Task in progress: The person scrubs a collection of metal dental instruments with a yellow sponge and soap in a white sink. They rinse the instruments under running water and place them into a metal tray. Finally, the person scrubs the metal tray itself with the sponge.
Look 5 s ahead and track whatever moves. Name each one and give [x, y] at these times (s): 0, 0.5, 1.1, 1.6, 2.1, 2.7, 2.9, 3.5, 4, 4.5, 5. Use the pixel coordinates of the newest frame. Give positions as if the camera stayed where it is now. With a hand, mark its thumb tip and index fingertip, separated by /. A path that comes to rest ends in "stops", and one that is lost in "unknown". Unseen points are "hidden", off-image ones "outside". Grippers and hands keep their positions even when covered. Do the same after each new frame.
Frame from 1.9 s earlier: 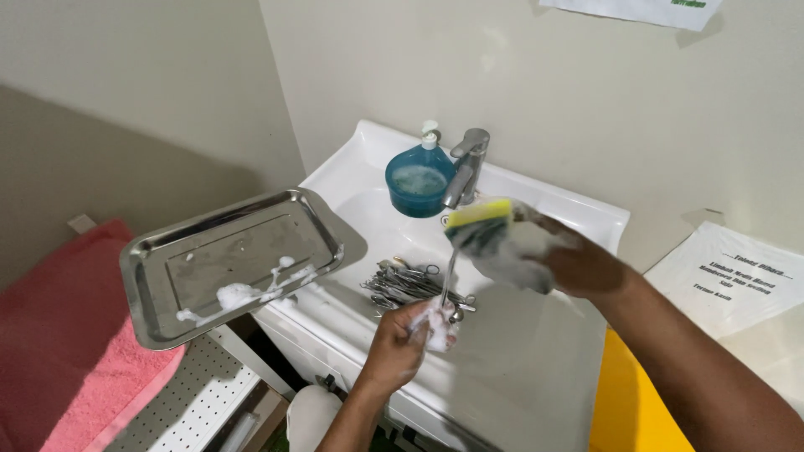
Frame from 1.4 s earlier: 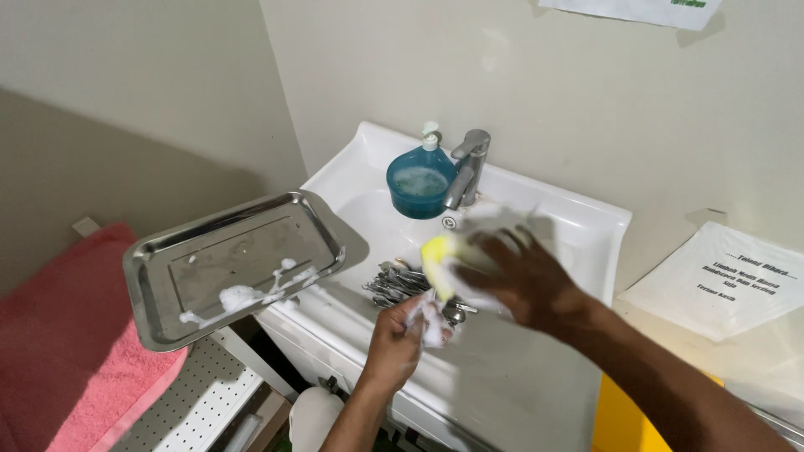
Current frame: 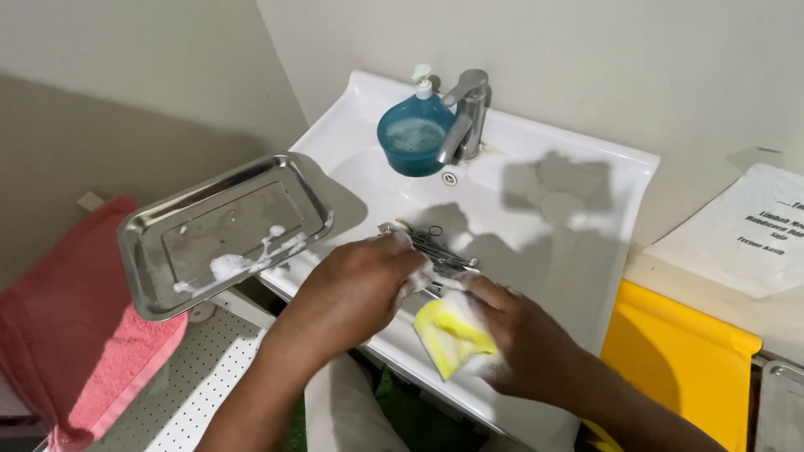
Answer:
yellow and green sponge: [451, 335] [465, 339] [463, 305] [478, 237] [478, 211] [481, 219] [460, 291] [461, 261] [495, 174] [519, 71] [510, 196]
metal dental forceps: hidden [465, 255] [458, 263] [449, 281] [461, 276] [457, 272] [458, 265] [448, 295] [431, 221] stops
left hand: [398, 280]/[416, 260] [457, 287]/[466, 283] [443, 311]/[458, 286] [448, 310]/[450, 295] [461, 306]/[459, 291] [460, 309]/[464, 291] [460, 309]/[464, 288] [447, 313]/[462, 289] [426, 264]/[432, 233] [420, 237]/[430, 229] [428, 220]/[432, 213]
right hand: [480, 368]/[464, 299] [480, 385]/[465, 293] [488, 335]/[467, 278] [522, 277]/[488, 230] [510, 250]/[476, 215] [519, 263]/[484, 219] [509, 329]/[467, 300] [489, 291]/[460, 270] [498, 195]/[482, 164] [500, 78]/[486, 69] [489, 218]/[493, 198]

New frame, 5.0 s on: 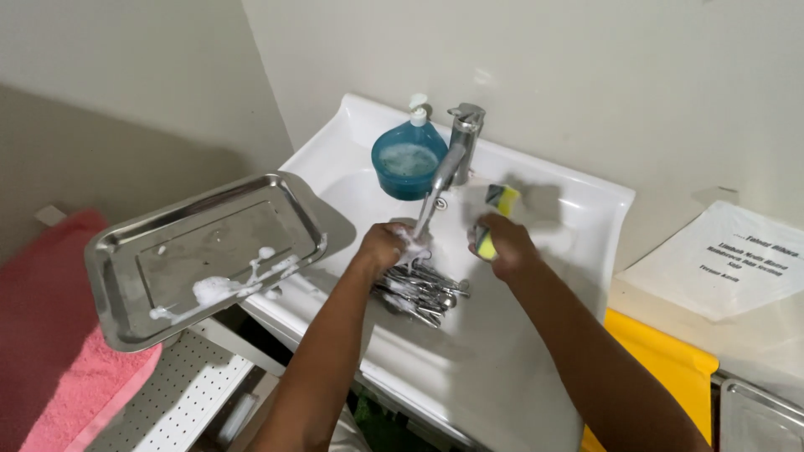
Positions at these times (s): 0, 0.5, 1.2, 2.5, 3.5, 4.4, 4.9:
yellow and green sponge: [494, 220] [476, 222] [454, 226] [386, 141] [410, 243] [386, 236] [399, 249]
left hand: [413, 242]/[417, 236] [415, 248]/[416, 237] [402, 247]/[406, 241] [411, 266]/[404, 260] [413, 250]/[411, 245] [392, 232]/[365, 228] [396, 245]/[394, 244]
right hand: [473, 241]/[477, 221] [462, 226]/[478, 215] [458, 242]/[459, 232] [406, 164]/[405, 126] [462, 132]/[445, 126] [422, 203]/[414, 214] [422, 211]/[418, 221]

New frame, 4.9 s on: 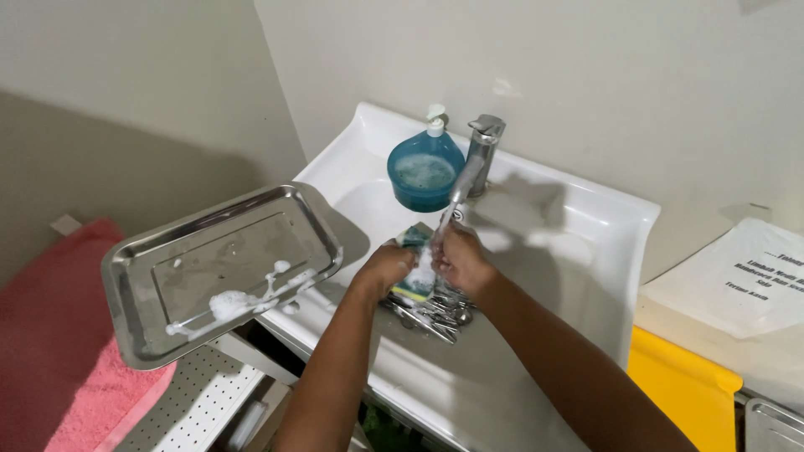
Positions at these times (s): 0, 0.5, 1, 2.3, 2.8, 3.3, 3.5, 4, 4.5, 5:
yellow and green sponge: [416, 262] [420, 262] [428, 257] [457, 248] [460, 245] [426, 249] [413, 248] [435, 256] [421, 231] [430, 268]
left hand: [414, 258]/[411, 257] [408, 255]/[421, 250] [422, 236]/[416, 238] [435, 234]/[437, 244] [428, 219]/[441, 223] [419, 236]/[419, 243] [410, 237]/[398, 237] [423, 236]/[426, 248] [408, 220]/[404, 212] [420, 241]/[423, 261]
right hand: [440, 223]/[436, 234] [435, 240]/[436, 235] [426, 235]/[418, 235] [454, 205]/[440, 220] [454, 209]/[440, 227] [423, 238]/[415, 233] [429, 231]/[418, 236] [445, 217]/[426, 236] [446, 213]/[421, 227] [454, 211]/[432, 238]

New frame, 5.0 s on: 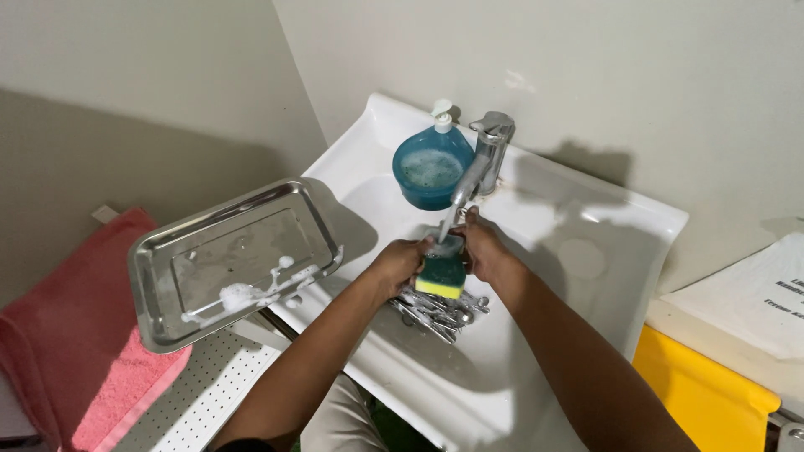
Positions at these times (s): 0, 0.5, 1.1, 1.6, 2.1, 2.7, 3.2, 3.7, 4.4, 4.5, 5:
yellow and green sponge: [442, 266] [419, 214] [425, 164] [432, 162] stops
rectangular steel tray: [235, 262] [235, 262] [235, 262] [235, 262] [235, 262] [235, 262] [246, 262] [272, 270] [429, 280] [433, 275] [439, 286]
left hand: [432, 238]/[435, 259] [407, 198]/[405, 187] [413, 158]/[389, 157] [422, 220]/[440, 229] [435, 214]/[455, 215] [445, 232]/[460, 235] [381, 264]/[393, 264] [365, 286]/[370, 283] [366, 288]/[366, 287] [366, 283]/[366, 283] [375, 280]/[372, 271]
right hand: [471, 208]/[448, 234] [464, 211]/[438, 239] [460, 214]/[430, 241] [444, 219]/[435, 233] [443, 235]/[441, 224] [455, 237]/[442, 243] [357, 230]/[357, 241] [359, 247]/[360, 238] [489, 319]/[487, 294] [494, 313]/[491, 296] [518, 288]/[525, 280]

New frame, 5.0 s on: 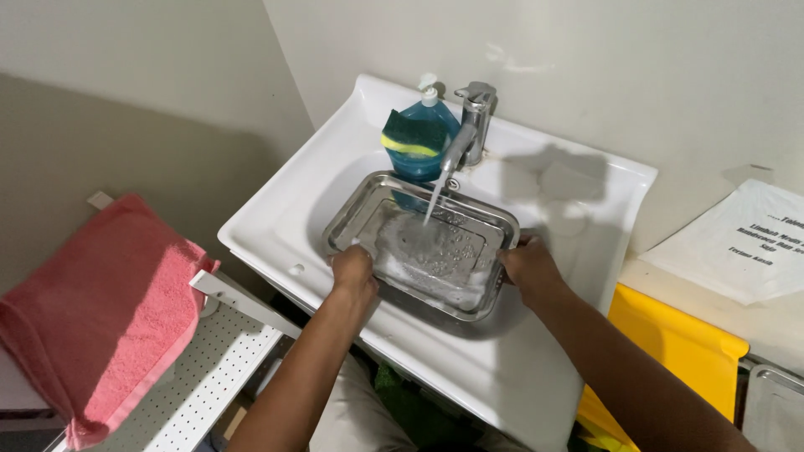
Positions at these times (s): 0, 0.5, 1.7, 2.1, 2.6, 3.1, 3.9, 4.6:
rectangular steel tray: [422, 245] [450, 249] [404, 235] [404, 240] [424, 237] [441, 236] [380, 247] [337, 259]
left hand: [364, 251]/[361, 244] [382, 254]/[385, 246] [358, 260]/[360, 260] [350, 254]/[349, 247] [347, 246]/[337, 238] [372, 233]/[351, 236] [316, 248]/[309, 251] [265, 293]/[275, 285]
right hand: [498, 251]/[504, 245] [521, 255]/[542, 243] [479, 251]/[492, 245] [481, 248]/[487, 238] [503, 227]/[508, 218] [523, 220]/[533, 205] [476, 167]/[485, 137] [416, 133]/[408, 118]

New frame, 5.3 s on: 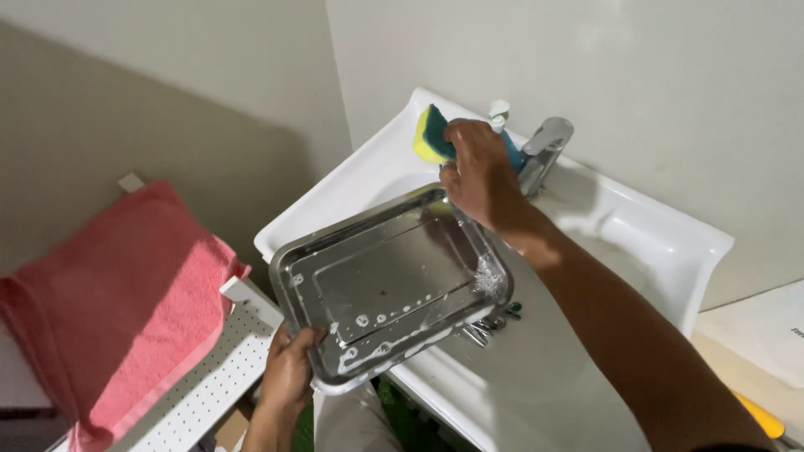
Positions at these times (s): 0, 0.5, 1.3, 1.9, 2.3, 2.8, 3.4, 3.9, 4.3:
yellow and green sponge: [435, 136] [501, 209] [548, 223] [436, 245] [483, 188] [588, 202] [489, 303] [469, 229] [444, 228]
rectangular steel tray: [391, 284] [406, 252] [443, 251] [509, 259] [477, 258] [483, 216] [515, 212] [557, 235] [562, 247]
left hand: [316, 332]/[321, 316] [344, 296]/[346, 283] [384, 315]/[369, 271] [437, 317]/[416, 260] [414, 314]/[393, 261] [427, 289]/[416, 251] [434, 245]/[442, 233] [437, 254]/[462, 240] [425, 255]/[446, 231]
right hand: [452, 169]/[451, 139] [518, 218]/[524, 188] [545, 236]/[565, 200] [433, 285]/[423, 231] [493, 223]/[465, 198] [581, 245]/[588, 200] [498, 343]/[508, 295] [482, 277]/[462, 245] [466, 270]/[451, 230]

